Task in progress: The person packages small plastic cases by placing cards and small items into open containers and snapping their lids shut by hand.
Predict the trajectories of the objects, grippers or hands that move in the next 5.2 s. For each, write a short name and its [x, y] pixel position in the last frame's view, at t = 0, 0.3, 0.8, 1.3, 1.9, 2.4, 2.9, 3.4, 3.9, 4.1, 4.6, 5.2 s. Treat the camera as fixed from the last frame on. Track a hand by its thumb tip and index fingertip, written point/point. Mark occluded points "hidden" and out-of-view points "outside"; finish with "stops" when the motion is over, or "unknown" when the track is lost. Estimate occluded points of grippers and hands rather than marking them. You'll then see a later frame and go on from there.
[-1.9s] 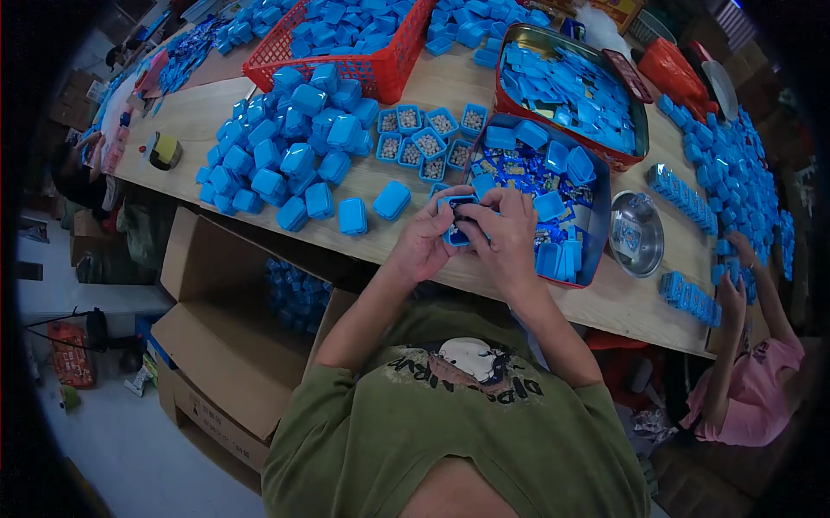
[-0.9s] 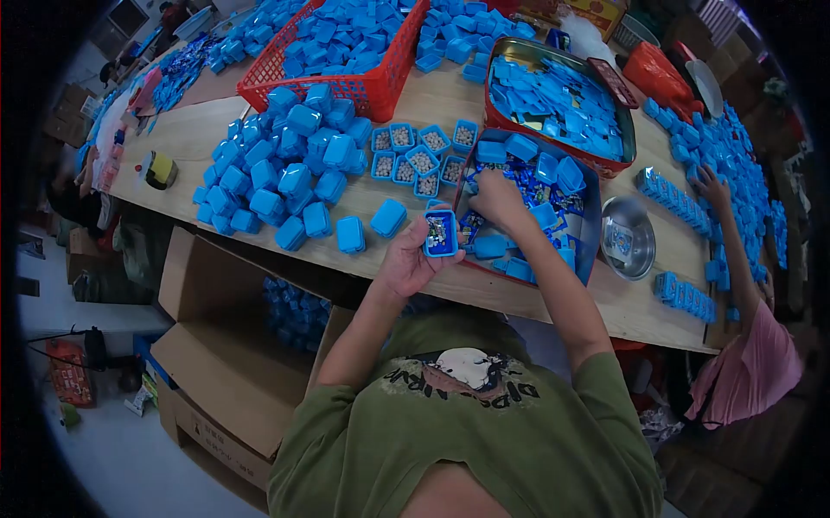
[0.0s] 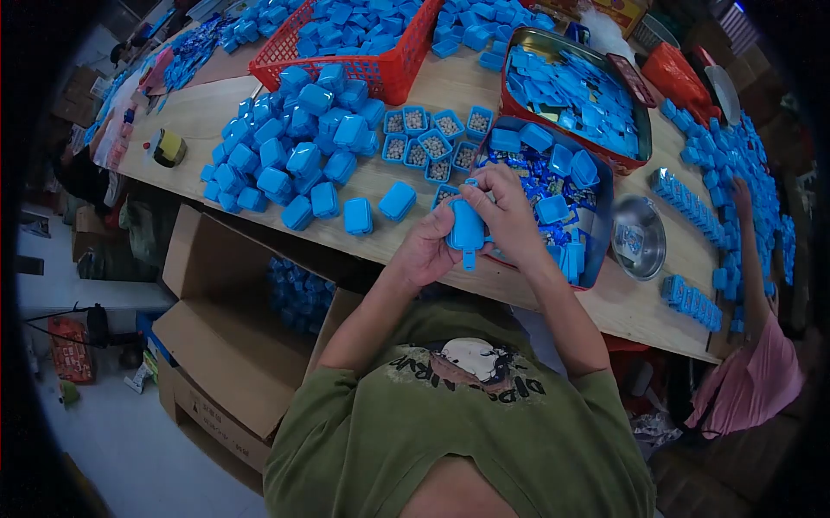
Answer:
blue plastic case: [463, 228] [459, 229] [442, 214] [453, 222] [463, 222] [469, 217] [473, 234] [479, 241] [482, 250] [457, 214] [463, 245] [481, 241]
blue lid with tabs: [467, 224] [463, 225] [443, 210] [455, 218] [468, 218] [471, 212] [469, 228] [476, 237] [479, 245] [457, 209] [463, 242] [481, 237]
left hand: [441, 207]/[473, 199] [455, 215]/[473, 201] [446, 215]/[455, 180] [452, 199]/[456, 180] [460, 202]/[461, 180] [467, 213]/[463, 176] [482, 242]/[471, 185] [490, 271]/[510, 254] [487, 285]/[507, 264] [477, 235]/[473, 182] [473, 265]/[477, 205] [490, 265]/[504, 231]
right hand: [461, 194]/[471, 193] [463, 197]/[478, 190] [480, 213]/[485, 204] [453, 238]/[465, 212] [459, 242]/[475, 210] [472, 233]/[479, 205] [482, 231]/[487, 221] [493, 249]/[493, 211] [489, 264]/[481, 229] [484, 236]/[480, 205] [483, 261]/[481, 223] [498, 247]/[504, 231]

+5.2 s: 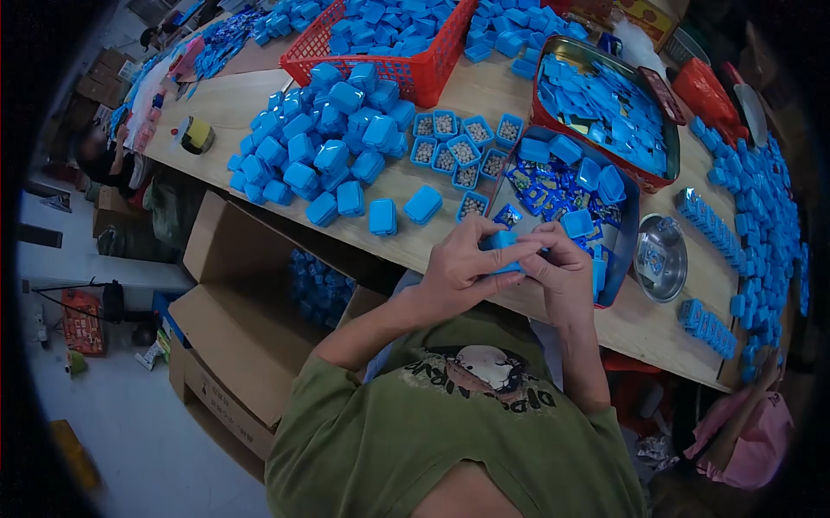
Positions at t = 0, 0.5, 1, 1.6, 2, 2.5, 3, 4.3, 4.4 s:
blue plastic case: [503, 253] [511, 272] [498, 258] [508, 263] [507, 272] [399, 175] [399, 182] stops
blue lid with tabs: [503, 249] [511, 269] [498, 254] [508, 260] [507, 269] [399, 175] [399, 182] stops
blue plastic case: [472, 207] [472, 207] [472, 207] [472, 207] [472, 207] [472, 207] [472, 207] [509, 217] [508, 219]
blue plastic inner tray: [577, 223] [577, 223] [577, 223] [577, 223] [577, 223] [577, 223] [574, 223] [518, 217] [518, 218]
left hand: [510, 277]/[527, 244] [507, 300]/[541, 303] [499, 286]/[522, 258] [509, 295]/[532, 287] [504, 304]/[522, 297] [404, 168]/[401, 155] [406, 179]/[398, 158] [519, 246]/[519, 192] [517, 249]/[518, 196]
right hand: [520, 260]/[527, 244] [523, 291]/[512, 246] [509, 259]/[518, 232] [520, 281]/[520, 246] [514, 286]/[518, 249] [542, 244]/[541, 217] [583, 231]/[586, 215] [518, 247]/[526, 191] [518, 251]/[524, 197]

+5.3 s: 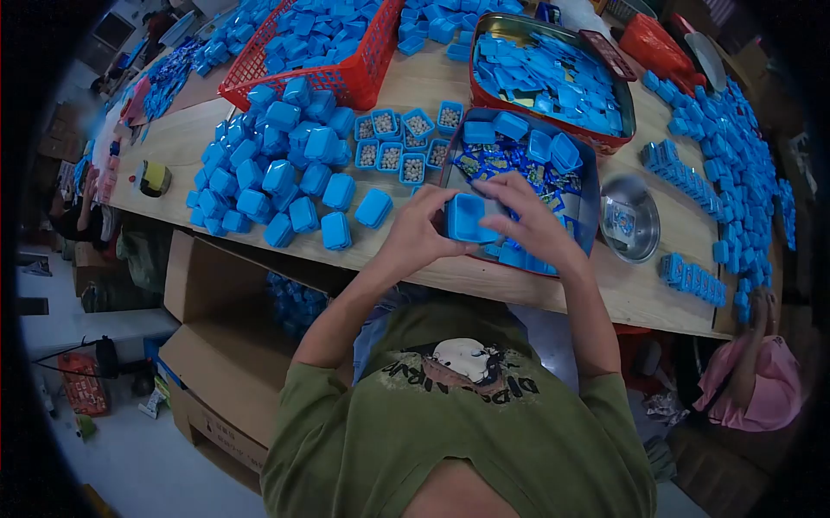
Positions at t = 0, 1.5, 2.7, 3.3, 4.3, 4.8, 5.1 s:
blue plastic case: [463, 219] [460, 217] [458, 220] [457, 214] [458, 217] [445, 206] [438, 209]
blue plastic inner tray: [469, 218] [462, 216] [461, 220] [458, 213] [459, 217] [446, 205] [439, 208]
small blue printed packet: hidden hidden hidden [496, 217] [458, 213] [447, 204] [440, 207]
left hand: [473, 249]/[463, 196] [471, 247]/[457, 195] [462, 245]/[457, 192] [466, 244]/[457, 189] [464, 247]/[457, 193] [460, 233]/[443, 182] [456, 238]/[438, 186]
right hand: [481, 238]/[472, 194] [524, 163]/[531, 152] [457, 205]/[437, 180] [497, 228]/[492, 203] [470, 221]/[465, 200] [488, 211]/[491, 191] [482, 241]/[475, 223]

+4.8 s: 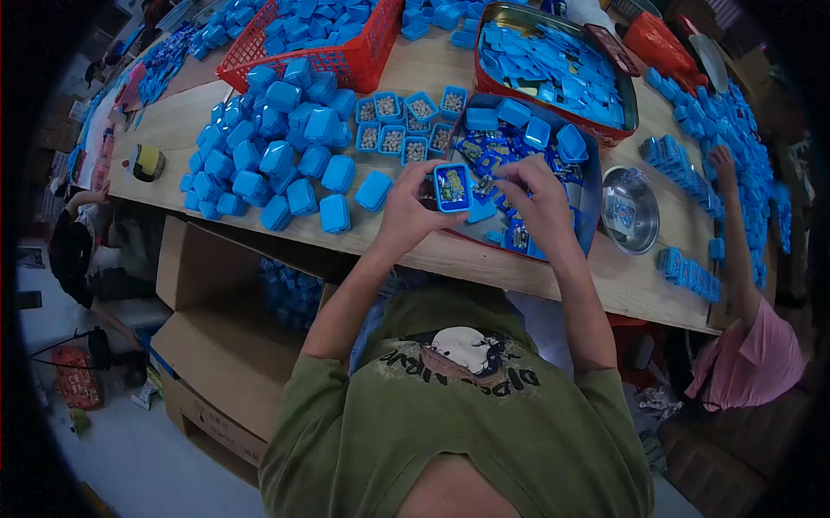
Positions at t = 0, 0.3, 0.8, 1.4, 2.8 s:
blue plastic case: [450, 189] [443, 192] [432, 190] [456, 201] [461, 202]
blue plastic inner tray: [451, 188] [445, 190] [433, 189] hidden hidden
blue lid with tabs: [481, 211] [476, 212] [487, 191] [460, 198] [465, 199]
small blue printed packet: [451, 188] [445, 190] [433, 187] hidden hidden
left hand: [465, 217]/[448, 166] [460, 222]/[443, 169] [449, 216]/[431, 166] [460, 228]/[451, 172] [468, 230]/[460, 173]
right hand: [494, 195]/[498, 175] [484, 227]/[477, 209] [482, 188]/[485, 180] [460, 161]/[472, 163] [469, 164]/[481, 161]

